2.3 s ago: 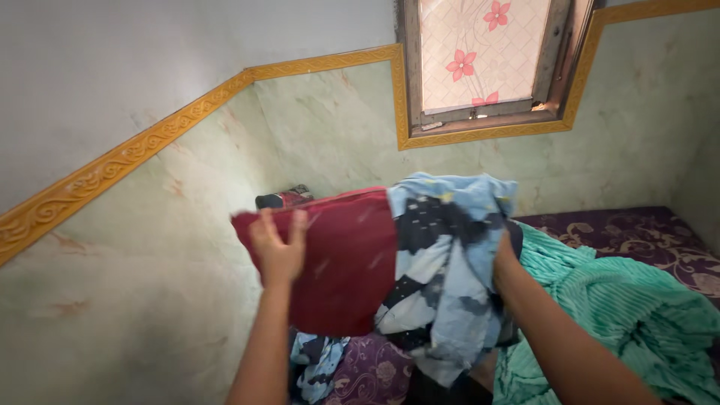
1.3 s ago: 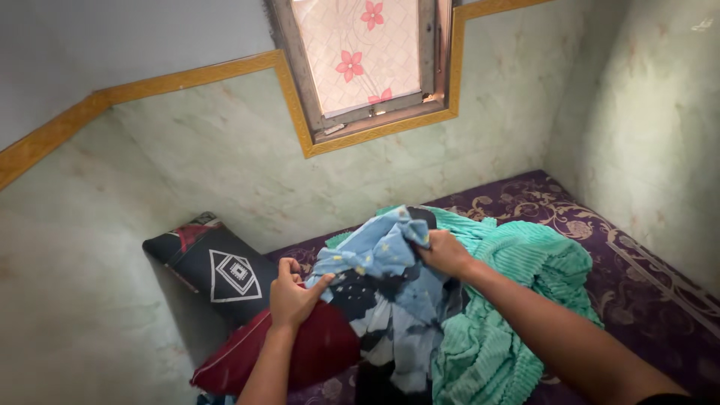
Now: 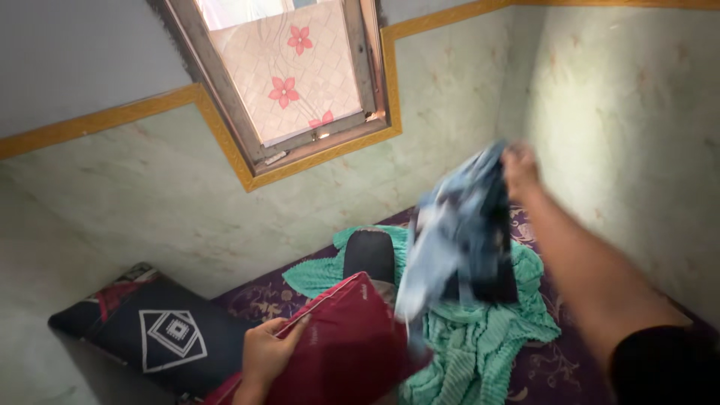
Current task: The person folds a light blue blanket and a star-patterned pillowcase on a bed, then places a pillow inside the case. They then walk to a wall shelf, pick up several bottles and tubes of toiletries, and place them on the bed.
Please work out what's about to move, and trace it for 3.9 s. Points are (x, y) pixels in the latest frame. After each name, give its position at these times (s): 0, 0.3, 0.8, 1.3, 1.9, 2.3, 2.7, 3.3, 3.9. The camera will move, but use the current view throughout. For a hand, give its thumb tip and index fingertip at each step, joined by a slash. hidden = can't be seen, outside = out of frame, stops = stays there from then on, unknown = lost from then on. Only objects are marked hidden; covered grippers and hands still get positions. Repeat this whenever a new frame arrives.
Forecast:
dark red pillow: (338, 349) (391, 317) (397, 306) (382, 263) (398, 243) (398, 243) (398, 243) (398, 243) hidden
blue star-patterned pillowcase: (461, 242) (477, 140) (487, 212) (487, 212) (487, 212) (487, 212) (487, 212) (487, 212) hidden
left hand: (306, 320)/(298, 324) (361, 269)/(338, 286) (388, 262)/(357, 277) (329, 246)/(306, 235) (333, 328)/(327, 321) (369, 352)/(365, 344) outside/(410, 394) outside unknown
right hand: (498, 159)/(502, 157) (480, 169)/(487, 151) (427, 272)/(426, 260) (380, 155)/(387, 146) (460, 339)/(472, 334) (474, 343)/(483, 328) outside/(542, 389) outside unknown

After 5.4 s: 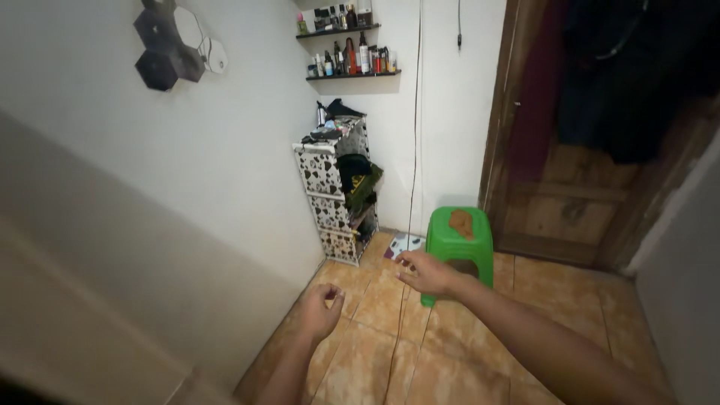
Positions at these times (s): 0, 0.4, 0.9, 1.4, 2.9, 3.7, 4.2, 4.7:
left hand: (342, 293)/(337, 293) (335, 222)/(333, 225) (338, 172)/(336, 177) (349, 130)/(347, 133) (384, 65)/(367, 53) (383, 67)/(368, 56) stops
right hand: (398, 276)/(399, 262) (379, 202)/(379, 194) (366, 154)/(367, 150) (378, 114)/(379, 112) (389, 72)/(396, 65) (388, 74)/(399, 69) (387, 74)/(398, 70) (391, 66)/(398, 64)

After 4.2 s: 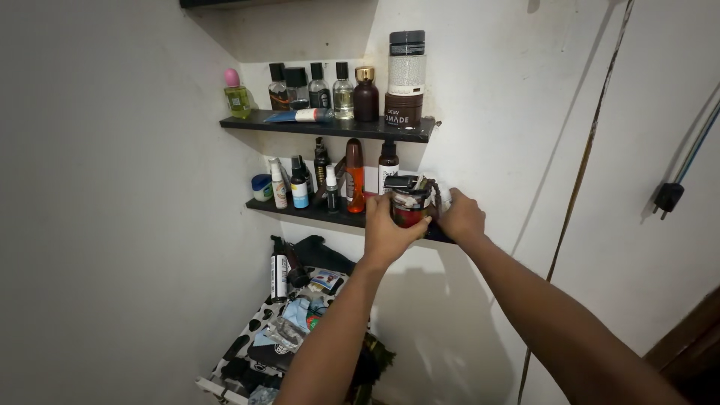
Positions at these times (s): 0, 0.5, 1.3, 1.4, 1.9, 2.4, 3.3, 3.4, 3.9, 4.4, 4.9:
red and black tin of small items: (408, 202) (401, 202) (400, 210) (398, 210) (394, 218) (346, 255) outside outside hidden hidden hidden
pair of small white and yellow tubes: (443, 197) (445, 190) (463, 214) (464, 213) (464, 219) (402, 229) outside outside hidden hidden hidden
left hand: (427, 222)/(397, 196) (422, 218)/(394, 200) (421, 223)/(391, 205) (421, 225)/(390, 204) (416, 233)/(388, 214) (368, 273)/(336, 239) outside outside unknown
right hand: (428, 209)/(449, 201) (441, 202)/(453, 196) (447, 220)/(450, 215) (446, 220)/(451, 215) (445, 223)/(448, 219) (390, 237)/(384, 229) outside outside unknown

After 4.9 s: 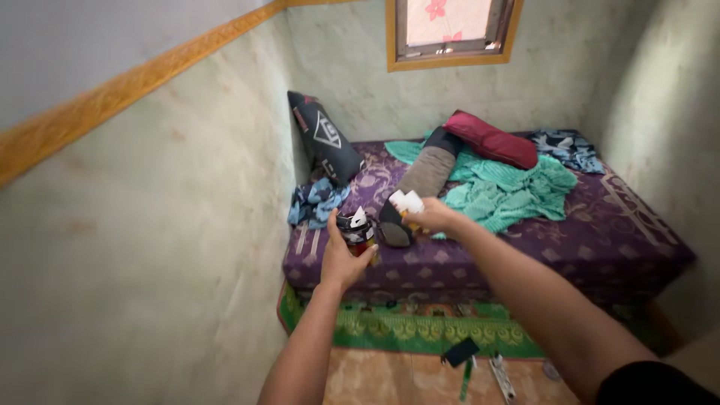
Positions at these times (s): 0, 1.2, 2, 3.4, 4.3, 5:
red and black tin of small items: (358, 234) (363, 154) (354, 206) hidden hidden hidden
pair of small white and yellow tubes: (407, 207) (392, 144) (392, 144) hidden hidden hidden
left hand: (375, 251)/(334, 210) (371, 161)/(351, 143) (359, 211)/(345, 201) (509, 174)/(506, 176) unknown
right hand: (407, 224)/(408, 223) (384, 177)/(387, 177) (387, 192)/(390, 187) (576, 209)/(612, 207) unknown

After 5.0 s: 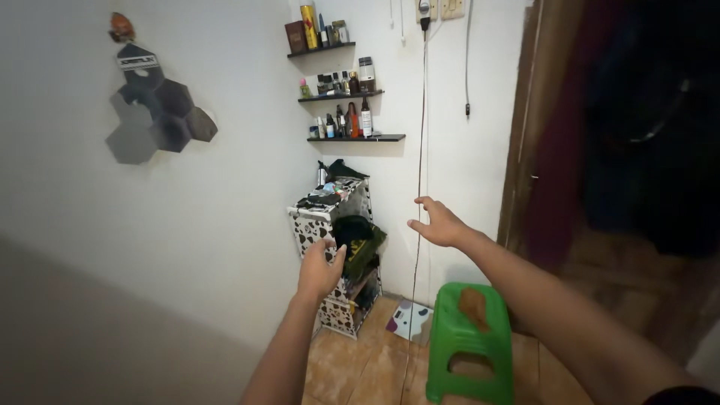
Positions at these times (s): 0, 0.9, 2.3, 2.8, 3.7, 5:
orange bottle with brown cap: (353, 120) (353, 120) (360, 81) (356, 81) (359, 86) (359, 88)
dark pump bottle with white label: (366, 119) (366, 119) (367, 93) stops
left hand: (342, 249)/(330, 245) (354, 143)/(346, 141) (361, 136)/(349, 128) (362, 132)/(349, 126) (369, 135)/(361, 133) (370, 133)/(371, 139)
right hand: (410, 224)/(417, 201) (391, 131)/(399, 118) (366, 140)/(376, 130) (377, 138)/(384, 131) (382, 138)/(387, 135) (380, 141)/(378, 129)

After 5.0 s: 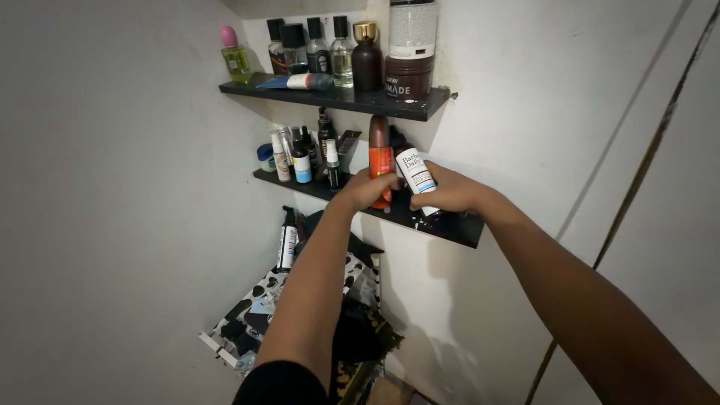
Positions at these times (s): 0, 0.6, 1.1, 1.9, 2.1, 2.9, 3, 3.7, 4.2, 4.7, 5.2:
orange bottle with brown cap: (380, 161) (378, 153) (346, 152) (331, 162) (307, 173) (266, 276) (269, 293) outside hidden hidden hidden
dark pump bottle with white label: (415, 171) (417, 167) (424, 161) (398, 160) (380, 172) (358, 259) (361, 276) outside hidden hidden hidden
small bottle with black cap: hidden hidden (382, 175) (368, 176) (350, 188) (323, 288) (332, 304) outside hidden hidden hidden
left hand: (394, 179)/(393, 186) (393, 172)/(381, 179) (367, 168)/(369, 171) (364, 184)/(348, 163) (345, 189)/(326, 173) (317, 286)/(294, 272) (321, 301)/(296, 289) outside unknown
right hand: (414, 207)/(412, 171) (415, 203)/(412, 176) (419, 194)/(409, 171) (391, 189)/(371, 163) (375, 203)/(353, 172) (362, 307)/(329, 268) (365, 321)/(331, 288) outside unknown

